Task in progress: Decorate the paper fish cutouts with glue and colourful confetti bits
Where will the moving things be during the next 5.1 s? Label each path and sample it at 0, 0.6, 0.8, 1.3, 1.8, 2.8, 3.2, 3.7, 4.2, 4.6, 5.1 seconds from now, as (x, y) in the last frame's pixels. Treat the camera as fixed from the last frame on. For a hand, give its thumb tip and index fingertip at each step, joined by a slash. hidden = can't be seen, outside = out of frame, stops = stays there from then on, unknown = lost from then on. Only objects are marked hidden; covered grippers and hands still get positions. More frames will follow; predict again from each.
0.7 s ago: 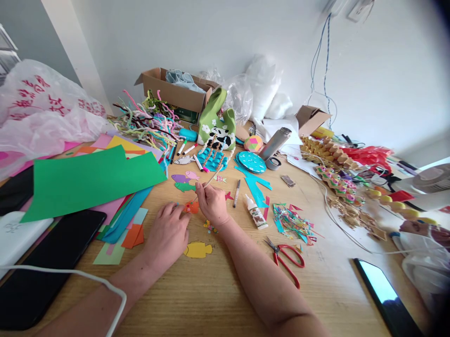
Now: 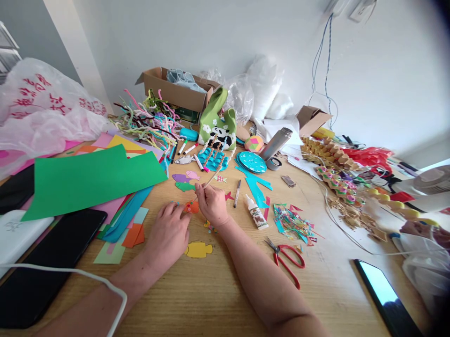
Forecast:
thin wooden stick: (207, 183) (207, 183) (207, 183) (208, 182) (207, 183) (207, 179) (214, 179) (227, 175) (255, 203) (253, 210) (260, 209)
left hand: (182, 225)/(191, 216) (182, 226)/(192, 216) (182, 225)/(192, 216) (182, 225)/(191, 216) (182, 225)/(191, 216) (181, 219)/(191, 204) (180, 218)/(191, 203) (180, 216)/(192, 199) (181, 219)/(190, 214) (182, 222)/(192, 218) (180, 221)/(192, 219)
right hand: (196, 185)/(198, 198) (195, 186)/(197, 199) (195, 186)/(197, 198) (197, 184)/(199, 198) (197, 185)/(199, 198) (194, 184)/(195, 196) (205, 175)/(200, 191) (220, 168)/(212, 184) (248, 196)/(233, 209) (245, 204)/(233, 215) (250, 203)/(237, 215)

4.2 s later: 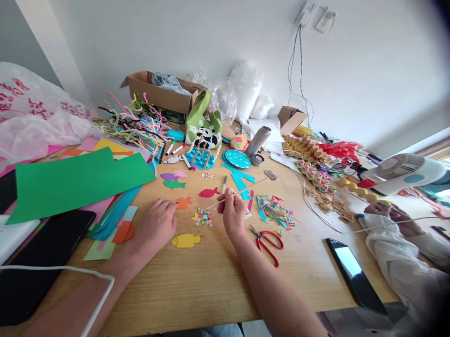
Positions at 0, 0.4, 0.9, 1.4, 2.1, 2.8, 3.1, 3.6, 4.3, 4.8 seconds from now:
thin wooden stick: (236, 194) (234, 200) (240, 199) (237, 201) (233, 210) (237, 209) (235, 210) (231, 209) (208, 178) (212, 179)
left hand: (169, 214)/(179, 210) (171, 217)/(181, 213) (169, 216)/(180, 214) (169, 215)/(179, 213) (169, 215)/(179, 213) (169, 216)/(181, 211) (171, 222)/(185, 210) (171, 225)/(189, 213) stops
right hand: (229, 188)/(217, 201) (226, 195)/(218, 206) (231, 194)/(221, 206) (226, 196)/(216, 212) (224, 208)/(220, 221) (227, 209)/(223, 223) (227, 208)/(222, 222) (222, 208)/(219, 222) (195, 181)/(191, 194) (201, 180)/(197, 193)

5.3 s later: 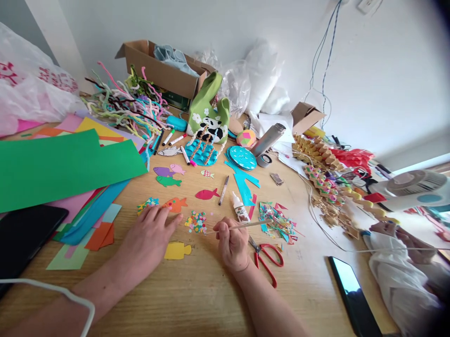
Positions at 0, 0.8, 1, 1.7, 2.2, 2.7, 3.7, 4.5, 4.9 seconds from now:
thin wooden stick: (238, 227) (235, 207) (215, 183) (195, 181) (193, 182) (192, 183) (189, 180) (192, 182) (193, 181)
right hand: (222, 224)/(214, 235) (217, 205)/(209, 220) (196, 185)/(190, 200) (180, 186)/(183, 201) (179, 187)/(181, 201) (178, 187)/(181, 202) (173, 188)/(180, 203) (178, 185)/(183, 202) (180, 181)/(182, 197)

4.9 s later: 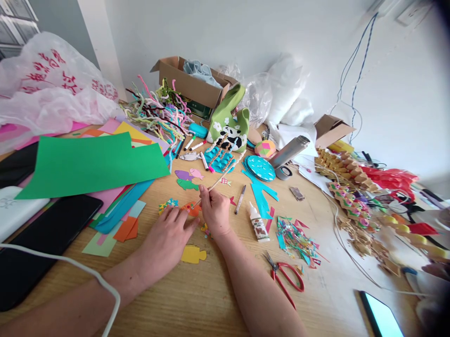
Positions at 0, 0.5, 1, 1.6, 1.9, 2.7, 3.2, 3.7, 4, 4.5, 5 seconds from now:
left hand: (183, 231)/(198, 220) (183, 231)/(198, 220) (182, 231)/(197, 220) (183, 231)/(197, 220) (182, 230)/(196, 219) (179, 227)/(190, 217) (180, 224)/(191, 215) (180, 224)/(191, 214) (179, 225)/(189, 216) stops

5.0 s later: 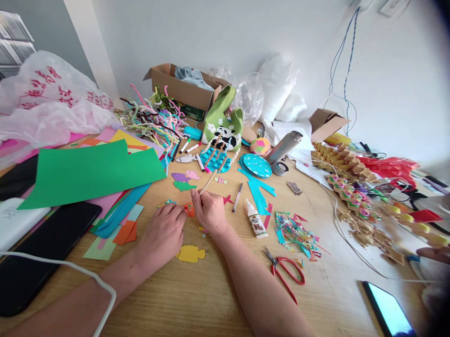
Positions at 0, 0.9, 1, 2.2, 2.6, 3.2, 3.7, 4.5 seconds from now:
thin wooden stick: (205, 186) (206, 185) (207, 185) (214, 184) (220, 183) (230, 183) (248, 211) (245, 213)
right hand: (193, 191)/(195, 205) (194, 188)/(195, 203) (195, 187)/(195, 202) (207, 179)/(200, 196) (216, 175)/(207, 192) (223, 176)/(213, 192) (241, 203)/(226, 214) (236, 209)/(224, 222)

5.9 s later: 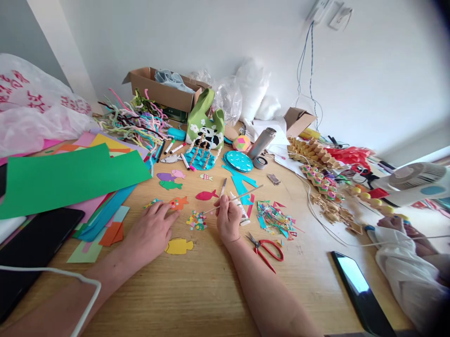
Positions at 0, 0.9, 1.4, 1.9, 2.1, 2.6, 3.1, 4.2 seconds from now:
thin wooden stick: (233, 200) (213, 217) (228, 195) (225, 193) (223, 193) (222, 195) (219, 195) (214, 191)
right hand: (224, 196)/(213, 209) (205, 206)/(203, 215) (212, 198)/(206, 209) (208, 198)/(203, 206) (207, 199)/(202, 206) (206, 200)/(201, 205) (206, 198)/(203, 209) (212, 176)/(207, 193)

